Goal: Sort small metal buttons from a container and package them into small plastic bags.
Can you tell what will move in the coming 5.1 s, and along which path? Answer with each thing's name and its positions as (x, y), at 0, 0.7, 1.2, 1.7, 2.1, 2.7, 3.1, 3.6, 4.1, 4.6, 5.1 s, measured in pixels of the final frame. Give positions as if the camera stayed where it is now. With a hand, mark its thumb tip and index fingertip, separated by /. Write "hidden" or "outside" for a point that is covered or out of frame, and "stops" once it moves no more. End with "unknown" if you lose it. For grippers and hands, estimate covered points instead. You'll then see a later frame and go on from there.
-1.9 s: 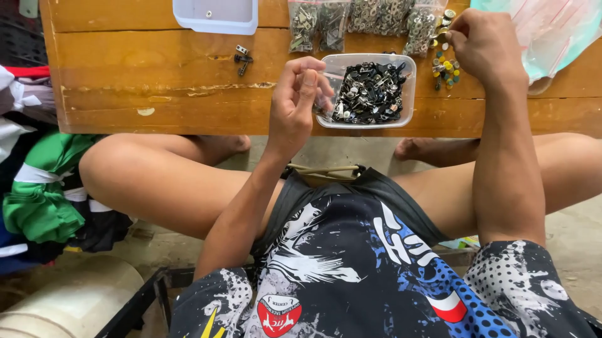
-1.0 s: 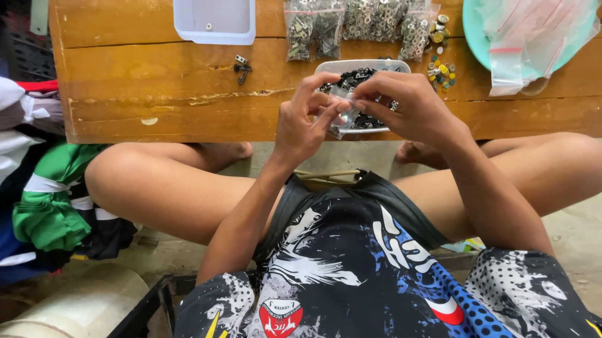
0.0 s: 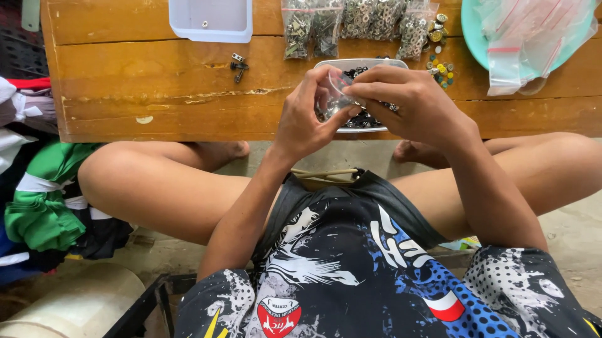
small clear zip bag: (333, 96) (306, 77) (310, 81) (314, 83) (320, 86) (323, 85) (335, 92) (343, 98) (317, 82) stops
left hand: (358, 109)/(339, 72) (321, 80)/(314, 61) (326, 86)/(317, 62) (333, 89)/(323, 64) (338, 92)/(328, 66) (342, 94)/(331, 63) (354, 103)/(341, 69) (360, 106)/(352, 74) (323, 81)/(328, 58) (326, 86)/(323, 59) (327, 87)/(324, 61)
right hand: (363, 96)/(347, 95) (354, 112)/(347, 93) (356, 97)/(352, 91) (346, 108)/(342, 96) (348, 108)/(346, 100) (352, 98)/(358, 93) (370, 89)/(370, 77) (368, 90)/(368, 73) (349, 109)/(345, 79) (372, 84)/(361, 77) (351, 120)/(342, 93)

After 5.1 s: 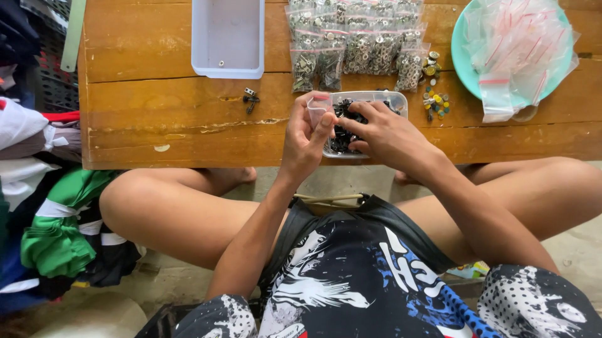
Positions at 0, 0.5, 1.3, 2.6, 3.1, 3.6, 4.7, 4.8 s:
left hand: (329, 117)/(326, 95) (331, 122)/(327, 99) (334, 123)/(329, 100) (332, 123)/(329, 106) stops
right hand: (352, 146)/(343, 122) (369, 114)/(360, 114) (356, 142)/(356, 116) (359, 144)/(339, 113) (357, 130)/(349, 117) (363, 121)/(351, 116) (376, 117)/(372, 117) (370, 128)/(369, 123)

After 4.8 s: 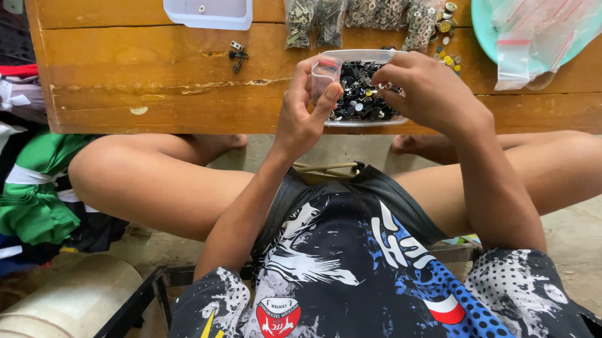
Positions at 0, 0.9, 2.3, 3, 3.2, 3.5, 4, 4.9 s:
small clear zip bag: (325, 79) (326, 79) (348, 96) (325, 81) (332, 79) (334, 79) stops
left hand: (337, 87)/(333, 65) (339, 87)/(336, 66) (364, 109)/(357, 83) (337, 84)/(334, 65) (349, 90)/(338, 65) (348, 90)/(339, 63) (351, 93)/(343, 67) (351, 93)/(343, 67)
right hand: (377, 91)/(376, 84) (360, 111)/(359, 103) (376, 83)/(384, 90) (362, 99)/(373, 90) (365, 90)/(375, 94) (362, 94)/(368, 97) (361, 92)/(366, 88) (373, 87)/(375, 85)

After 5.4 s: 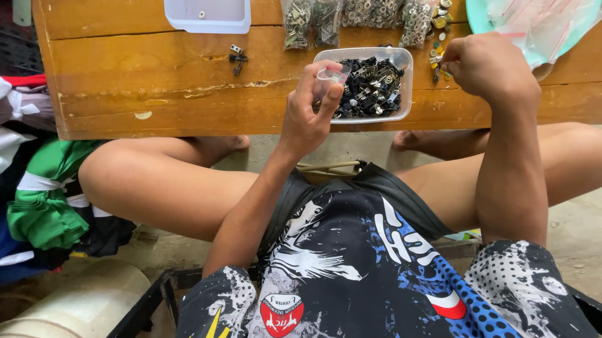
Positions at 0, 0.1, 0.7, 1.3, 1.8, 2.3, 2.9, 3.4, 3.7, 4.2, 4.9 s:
small clear zip bag: (328, 83) (329, 83) (325, 84) (337, 90) (348, 101) (334, 87) stops
small metal button: hidden hidden hidden (380, 73) (361, 92) hidden hidden hidden hidden hidden hidden
left hand: (338, 88)/(340, 73) (338, 89)/(339, 71) (334, 90)/(335, 72) (350, 99)/(346, 79) (365, 113)/(356, 86) (343, 91)/(341, 80) stops
right hand: (449, 64)/(446, 66) (456, 66)/(453, 69) (387, 79)/(399, 78) (384, 74)/(381, 67) (364, 97)/(365, 88) (362, 114)/(355, 62) (355, 86)/(352, 75) (385, 77)/(357, 76) (394, 81)/(367, 81) (399, 153)/(366, 77) (361, 114)/(357, 64)

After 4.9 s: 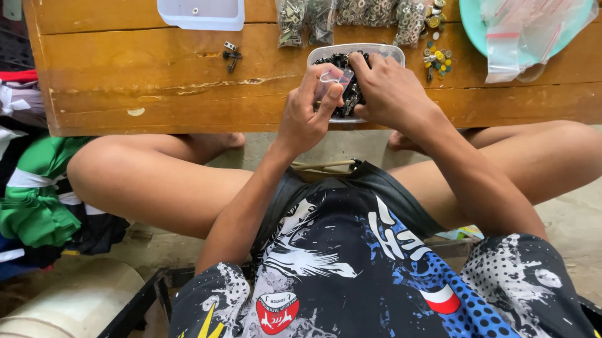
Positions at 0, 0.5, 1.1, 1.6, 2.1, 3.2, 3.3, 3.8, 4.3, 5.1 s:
small clear zip bag: (331, 84) (332, 84) (335, 84) (333, 78) (333, 77) (321, 76) (320, 77) (314, 78) (303, 69) (313, 74)
left hand: (339, 89)/(340, 77) (341, 89)/(343, 79) (342, 89)/(342, 77) (341, 83)/(342, 70) (341, 84)/(342, 71) (327, 77)/(332, 67) (329, 77)/(333, 68) (320, 84)/(320, 60) (312, 78)/(308, 55) (322, 81)/(316, 60)
right hand: (360, 112)/(355, 62) (360, 108)/(357, 62) (356, 109)/(353, 69) (357, 105)/(350, 65) (369, 92)/(355, 61) (378, 72)/(378, 70) (382, 85)/(384, 79) (375, 111)/(385, 90) (375, 112)/(385, 86) (361, 96)/(368, 71)

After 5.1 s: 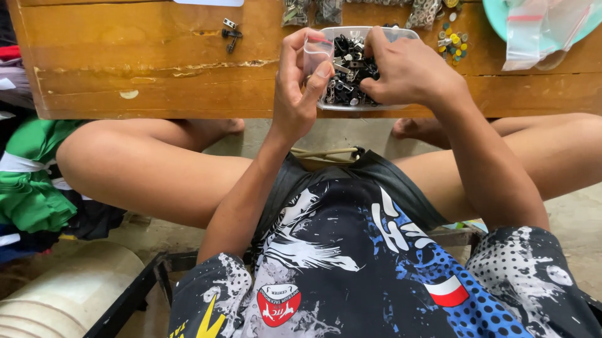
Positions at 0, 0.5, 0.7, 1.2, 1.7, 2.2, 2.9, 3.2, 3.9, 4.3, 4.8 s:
small clear zip bag: (318, 57) (319, 57) (335, 68) (329, 61) (347, 57) (341, 59) (327, 45) stops
left hand: (327, 65)/(321, 41) (327, 63)/(323, 41) (359, 80)/(339, 47) (363, 77)/(338, 43) (364, 95)/(347, 36) (355, 82)/(341, 48) (349, 69)/(331, 41) (345, 64)/(333, 57) (346, 64)/(340, 40) (343, 58)/(337, 37) (339, 58)/(333, 40)
right hand: (367, 81)/(375, 54) (356, 94)/(369, 57) (351, 102)/(369, 64) (362, 103)/(362, 54) (378, 84)/(374, 54) (363, 67)/(363, 50) (393, 51)/(366, 42) (412, 47)/(390, 44) (397, 75)/(391, 61) (388, 78)/(391, 62) (370, 107)/(386, 70)

